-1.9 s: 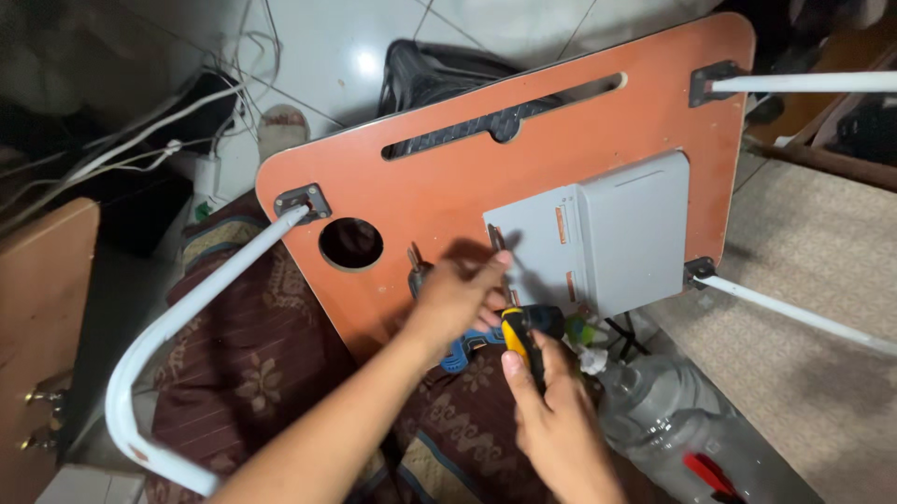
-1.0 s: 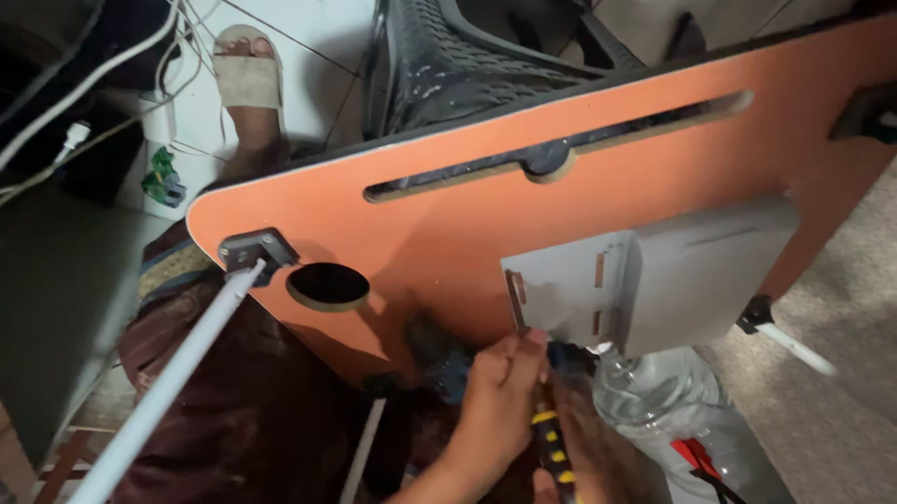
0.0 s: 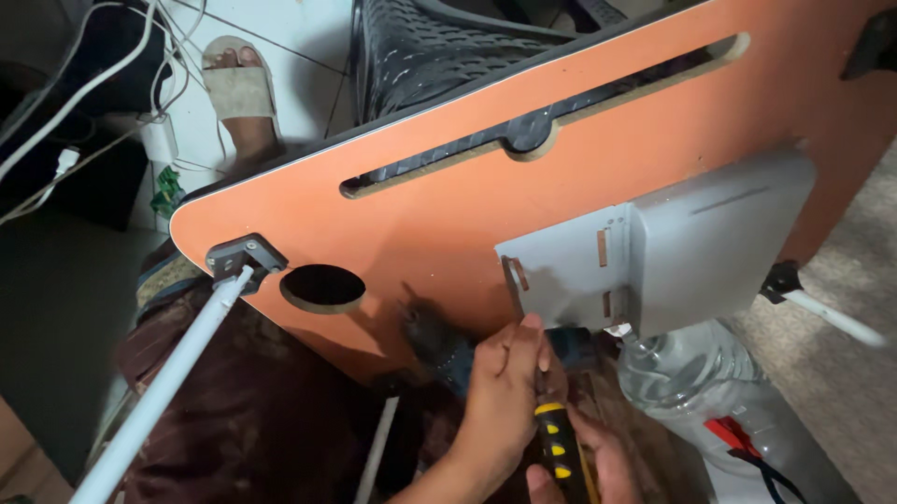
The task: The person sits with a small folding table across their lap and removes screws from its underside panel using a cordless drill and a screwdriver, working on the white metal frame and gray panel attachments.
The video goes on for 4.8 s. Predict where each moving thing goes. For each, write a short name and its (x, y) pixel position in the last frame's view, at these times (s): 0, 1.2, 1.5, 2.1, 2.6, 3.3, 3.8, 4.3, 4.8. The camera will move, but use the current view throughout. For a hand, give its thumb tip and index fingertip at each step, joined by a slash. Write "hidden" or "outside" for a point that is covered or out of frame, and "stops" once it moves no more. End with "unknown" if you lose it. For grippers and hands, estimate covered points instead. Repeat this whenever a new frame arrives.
yellow and black screwdriver: (556, 431) (570, 420) (568, 421) (549, 416) (553, 415) (566, 409) (586, 437) hidden hidden
detachable metal screwdriver shaft: (520, 300) (525, 306) (539, 347) (530, 344) (526, 330) (530, 321) hidden hidden hidden
left hand: (532, 322)/(540, 365) (534, 315)/(548, 352) (532, 311)/(541, 346) (518, 307)/(536, 346) (512, 300)/(532, 341) (516, 292)/(537, 321) (534, 429)/(578, 417) outside (547, 503)/outside
right hand: (544, 472)/(572, 414) (549, 439)/(563, 383) (563, 454)/(575, 388) (559, 447)/(581, 400) (559, 470)/(583, 406) (542, 449)/(608, 395) (559, 410)/(637, 436) (599, 435)/(639, 410) (559, 334)/(572, 331)

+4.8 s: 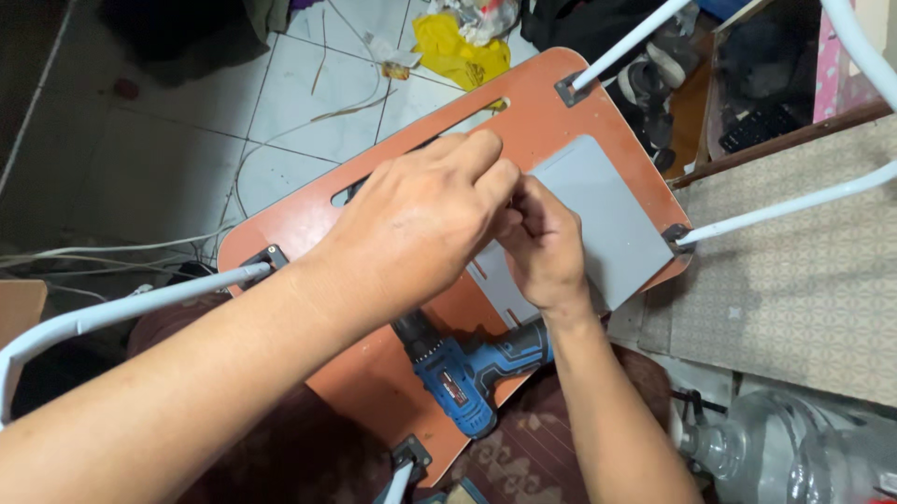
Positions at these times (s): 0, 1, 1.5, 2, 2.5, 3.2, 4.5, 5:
left hand: (492, 222)/(488, 196) (492, 252)/(490, 203) (498, 232)/(479, 196) (482, 252)/(485, 213) (494, 237)/(529, 175) (493, 220)/(487, 182) (542, 244)/(523, 249) (542, 231)/(523, 237)
right hand: (488, 214)/(489, 198) (492, 229)/(484, 222) (491, 222)/(491, 214) (471, 221)/(474, 207) (476, 226)/(485, 201) (480, 232)/(488, 209) (488, 251)/(493, 234) (490, 253)/(494, 237)

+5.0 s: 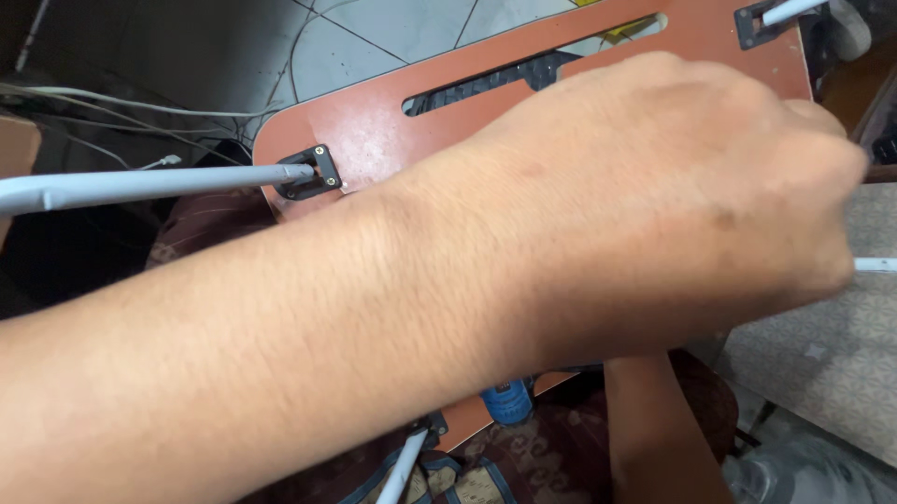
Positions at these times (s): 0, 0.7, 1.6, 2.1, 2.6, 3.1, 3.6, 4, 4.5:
left hand: (755, 242)/(710, 240) (660, 235)/(642, 227) (740, 249)/(699, 240) (695, 179)/(648, 180) (667, 223)/(655, 202) (568, 202)/(679, 181) (603, 206)/(679, 148) (605, 207)/(624, 173) (607, 193)/(615, 163)
right hand: (586, 226)/(595, 206) (585, 222)/(592, 203) (586, 221)/(589, 207) (575, 197)/(579, 184) (579, 206)/(581, 195) (547, 194)/(556, 175) (556, 189)/(562, 192) (568, 192)/(573, 180) (562, 195)/(574, 178)

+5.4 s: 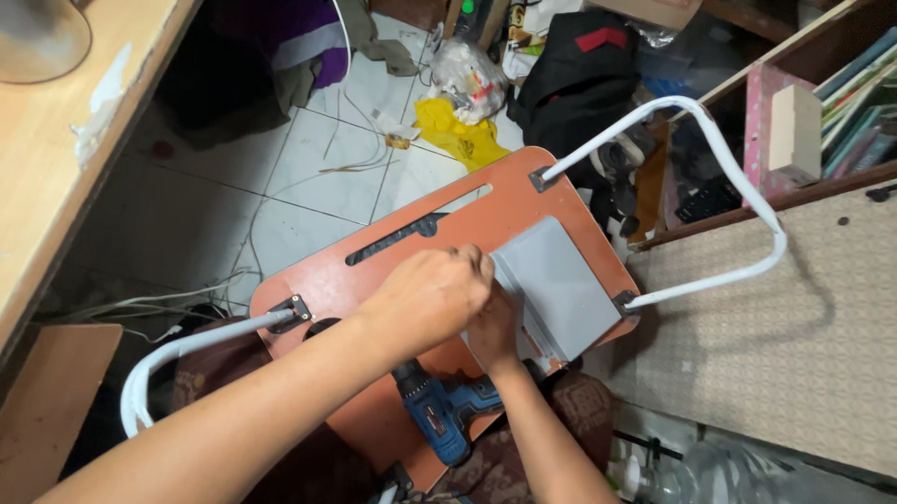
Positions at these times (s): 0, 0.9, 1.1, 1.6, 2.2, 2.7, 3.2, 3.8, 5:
yellow and black screwdriver: hidden hidden hidden hidden hidden (407, 250) outside (338, 407) (415, 360)
blue cordless drill: (436, 414) (436, 414) (436, 414) (436, 414) (436, 414) (436, 411) (521, 370) (598, 426) (472, 289)
detachable metal screwdriver shaft: hidden hidden hidden hidden hidden (438, 292) (419, 354) (407, 390) (455, 394)
left hand: (461, 289)/(466, 273) (454, 292)/(451, 279) (455, 304)/(456, 281) (445, 294)/(449, 271) (466, 301)/(473, 286) (434, 268)/(393, 241) outside (302, 420)/(303, 415) (401, 378)/(398, 339)
right hand: (462, 289)/(464, 279) (450, 295)/(459, 283) (450, 299)/(458, 292) (451, 296)/(454, 287) (455, 292)/(461, 285) (487, 407)/(454, 366) (529, 396)/(508, 378) (594, 423)/(587, 378) (521, 309)/(544, 288)

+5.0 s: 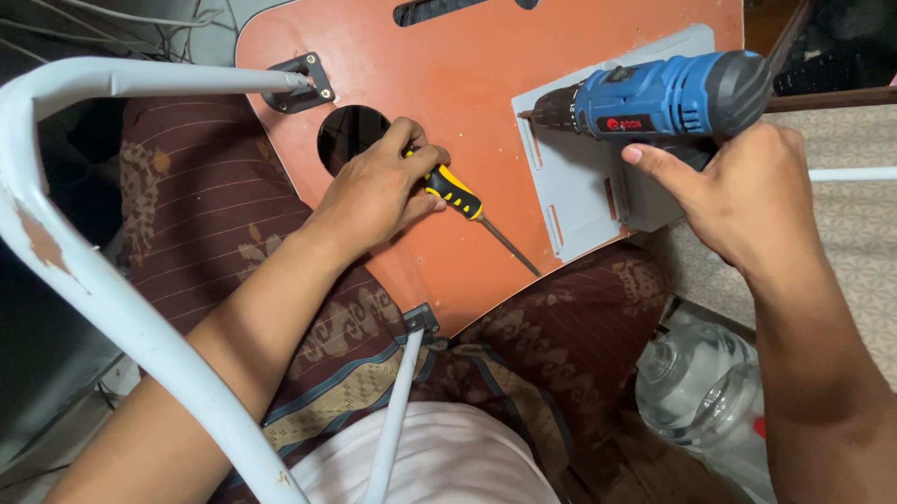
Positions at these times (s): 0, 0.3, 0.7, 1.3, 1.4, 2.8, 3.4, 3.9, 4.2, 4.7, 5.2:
blue cordless drill: (652, 102) (649, 101) (632, 116) (633, 105) (634, 103) (639, 112) (643, 116) (641, 116) (640, 116) (641, 114) (648, 108)
left hand: (440, 212)/(445, 161) (440, 212)/(445, 161) (441, 211)/(446, 161) (445, 212)/(452, 167) (456, 215)/(456, 167) (491, 114)/(516, 99) (491, 119)/(516, 101) (500, 110)/(508, 109) (508, 95)/(510, 99) (504, 90)/(511, 86) (499, 104)/(505, 97)
right hand: (635, 156)/(672, 134) (636, 160)/(670, 132) (624, 187)/(623, 134) (629, 182)/(628, 159) (632, 179)/(631, 167) (645, 178)/(641, 171) (636, 184)/(633, 172) (640, 182)/(635, 164) (637, 183)/(629, 164) stops

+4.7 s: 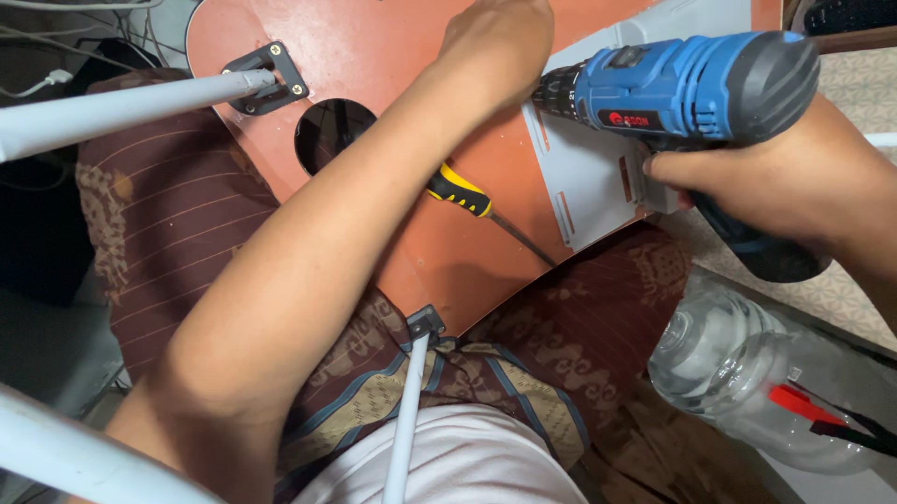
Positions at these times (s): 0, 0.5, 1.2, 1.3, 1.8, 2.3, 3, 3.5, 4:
yellow and black screwdriver: (461, 192) (461, 192) (461, 192) (461, 192) (435, 208) (415, 219) (507, 266) (470, 217) (456, 220)
blue cordless drill: (664, 88) (672, 78) (672, 110) (670, 121) (594, 190) (596, 213) stops
detachable metal screwdriver shaft: (523, 239) (523, 239) (523, 239) (523, 239) (506, 226) (503, 211) (504, 199) (504, 192) (487, 104)
left hand: (504, 55)/(511, 50) (499, 72)/(505, 63) (498, 58)/(493, 58) (489, 99)/(497, 73) (429, 215)/(436, 194) (423, 230)/(413, 201) (505, 261)/(485, 241) (456, 221)/(463, 190) (468, 115)/(463, 105)
right hand: (654, 165)/(648, 139) (659, 159)/(648, 137) (649, 186)/(642, 165) (642, 190)/(636, 166) (624, 203)/(632, 149) (590, 226)/(633, 174) (777, 270)/(745, 262) (498, 204)/(491, 196) (454, 187)/(458, 171)

